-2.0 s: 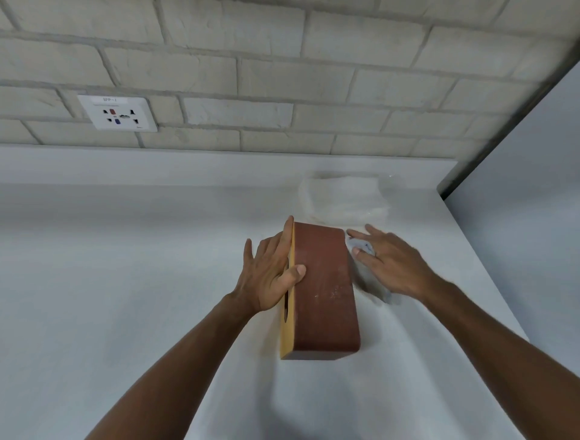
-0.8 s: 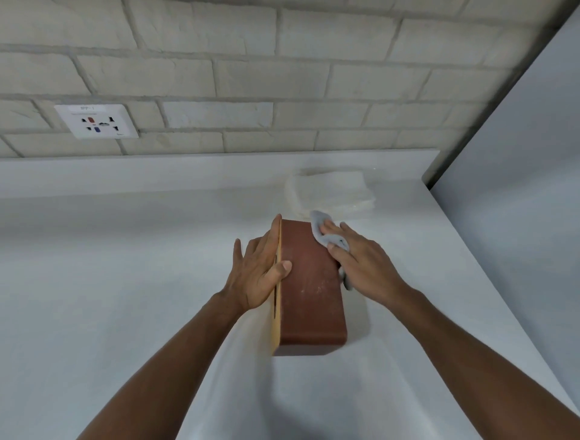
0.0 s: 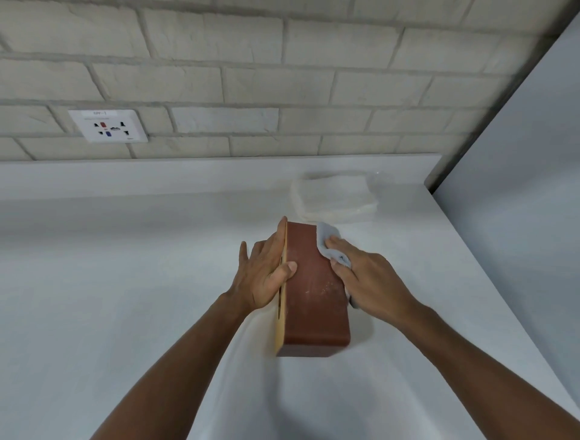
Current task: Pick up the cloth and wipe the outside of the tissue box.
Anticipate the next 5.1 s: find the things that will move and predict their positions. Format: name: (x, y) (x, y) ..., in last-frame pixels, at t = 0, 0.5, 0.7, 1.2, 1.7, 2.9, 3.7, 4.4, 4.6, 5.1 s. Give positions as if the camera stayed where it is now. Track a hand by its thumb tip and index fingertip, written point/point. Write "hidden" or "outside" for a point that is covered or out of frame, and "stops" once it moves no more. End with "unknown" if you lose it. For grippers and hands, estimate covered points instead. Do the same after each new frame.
grey cloth: (332, 245) (318, 237) (309, 245) (323, 240) (324, 266) (325, 247) (330, 245) (322, 251) (323, 254) (320, 271)
left hand: (293, 258)/(283, 218) (296, 259)/(284, 219) (295, 259)/(287, 221) (294, 258)/(283, 219) (293, 258)/(282, 219) (294, 257)/(282, 219) (306, 291)/(283, 223) (296, 296)/(290, 221) (296, 301)/(291, 221) (300, 298)/(292, 223)
right hand: (335, 259)/(327, 237) (312, 254)/(301, 235) (314, 270)/(295, 248) (332, 255)/(314, 235) (331, 295)/(315, 270) (332, 264)/(318, 243) (334, 262)/(322, 238) (323, 273)/(309, 247) (324, 272)/(309, 249) (321, 301)/(302, 274)

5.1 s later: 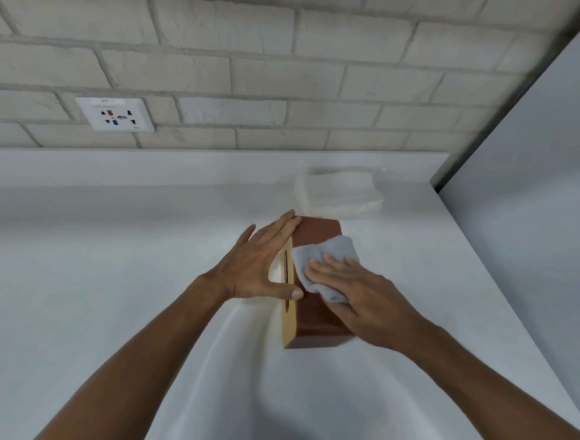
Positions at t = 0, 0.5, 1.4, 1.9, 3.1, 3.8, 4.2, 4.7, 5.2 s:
brown tissue box: (317, 295) (318, 284) (317, 280) (317, 281) (315, 281) (318, 281) (316, 281) stops
grey cloth: (324, 265) (340, 272) (333, 275) (340, 282) (325, 273) (347, 314) (329, 285) (326, 261) (327, 269)
left hand: (303, 292)/(296, 217) (298, 255)/(297, 218) (298, 233)/(293, 207) stops
right hand: (325, 295)/(306, 268) (343, 296)/(335, 272) (341, 301)/(323, 272) (350, 307)/(333, 276) (324, 305)/(315, 279) (362, 347)/(339, 311) (333, 318)/(323, 291) (330, 285)/(319, 259) (326, 300)/(319, 274)

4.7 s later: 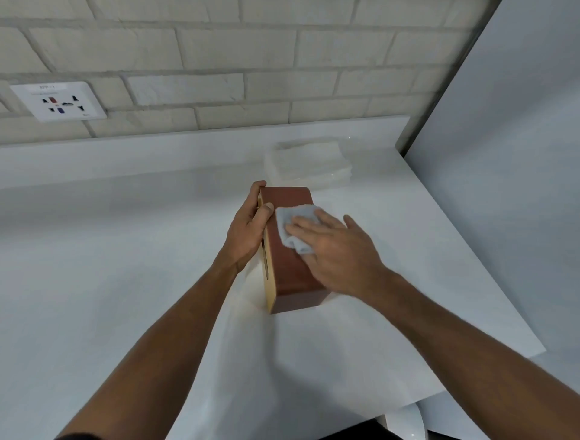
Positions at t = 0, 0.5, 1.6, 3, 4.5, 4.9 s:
brown tissue box: (292, 254) (290, 252) (292, 250) (292, 236) (300, 249) (301, 255)
yellow slotted lid: (266, 257) (266, 256) (266, 256) (265, 245) (269, 255) (293, 241)
grey cloth: (297, 227) (299, 234) (313, 256) (296, 270) (373, 273) (350, 279)
left hand: (268, 203)/(271, 185) (268, 204)/(274, 186) (270, 204)/(275, 183) (269, 201)/(278, 185) (271, 200)/(262, 182) (308, 172)/(281, 175)
right hand: (304, 249)/(291, 227) (300, 262)/(293, 241) (318, 276)/(307, 250) (294, 300)/(277, 274) (378, 269)/(371, 252) (351, 237)/(339, 232)

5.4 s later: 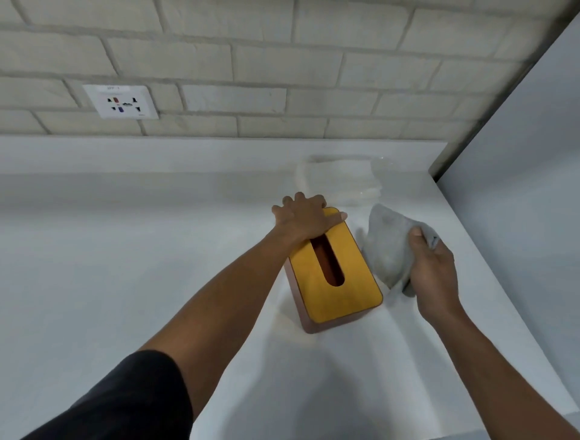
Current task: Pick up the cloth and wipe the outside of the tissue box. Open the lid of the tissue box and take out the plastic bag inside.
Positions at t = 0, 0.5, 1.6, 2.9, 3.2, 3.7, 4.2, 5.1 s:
grey cloth: (394, 247) (368, 223) (215, 284) stops
left hand: (344, 214)/(322, 207) (329, 224)/(326, 178) (299, 240)/(292, 229) (299, 314)/(297, 231) (300, 310)/(302, 220) (300, 319)/(289, 219) (308, 319)/(290, 220) (307, 310)/(286, 220)
right hand: (420, 226)/(407, 225) (379, 209)/(366, 200) (331, 271)/(349, 239) (368, 234)/(361, 230) (363, 233)/(358, 229) (340, 264)/(335, 253) (321, 259)/(320, 227) (285, 304)/(302, 275)

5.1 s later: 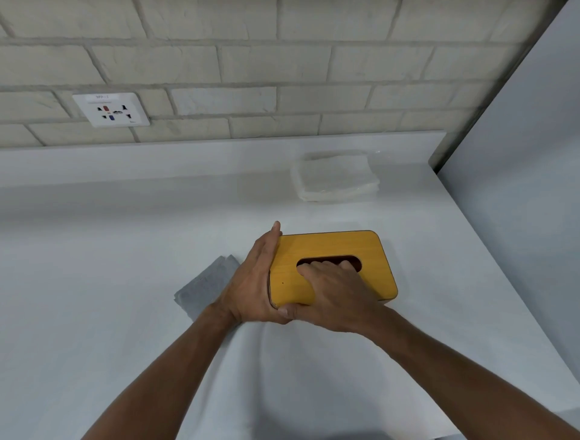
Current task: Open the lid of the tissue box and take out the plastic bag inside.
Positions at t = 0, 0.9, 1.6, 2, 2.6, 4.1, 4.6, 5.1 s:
brown tissue box: (330, 274) (331, 273) (325, 279) (334, 293) (336, 284) (336, 284) (324, 288) (319, 296)
yellow slotted lid: (330, 266) (331, 266) (327, 266) (333, 253) (326, 206) (315, 230) stops
left hand: (303, 311)/(278, 221) (305, 314)/(272, 220) (300, 317)/(272, 221) (301, 325)/(268, 225) (284, 190)/(284, 198) (304, 238)/(307, 229) (296, 244)/(297, 239) (294, 185)/(299, 184)
right hand: (280, 306)/(298, 275) (285, 315)/(300, 268) (353, 304)/(339, 272) (362, 291)/(345, 257) (363, 190)/(358, 186) (370, 225)/(362, 236) (361, 237)/(359, 249) (395, 192)/(388, 193)

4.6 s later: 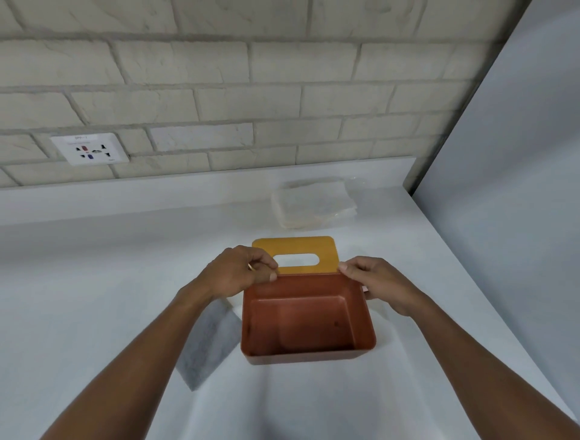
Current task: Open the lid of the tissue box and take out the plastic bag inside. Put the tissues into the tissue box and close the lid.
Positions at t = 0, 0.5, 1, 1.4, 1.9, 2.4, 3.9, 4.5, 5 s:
clear plastic bag: (314, 204) (314, 204) (315, 204) (307, 210) (308, 204) (306, 200) (283, 196) (284, 201) (308, 201)
stack of white tissues: (313, 205) (313, 205) (315, 205) (308, 210) (308, 206) (307, 202) (330, 190) (374, 164) (340, 137)
left hand: (276, 274)/(277, 269) (273, 215)/(278, 214) (291, 205)/(275, 205) (282, 208)/(269, 199) (276, 186)/(272, 186) (265, 178)/(265, 177) (242, 188)/(244, 191) (255, 200)/(230, 194) (281, 180)/(290, 195)
right hand: (339, 265)/(339, 276) (370, 218)/(365, 218) (356, 204)/(349, 205) (340, 200)/(339, 210) (332, 207)/(327, 207) (327, 193)/(327, 198) (351, 193)/(351, 194) (388, 165)/(392, 162) (355, 139)/(358, 137)

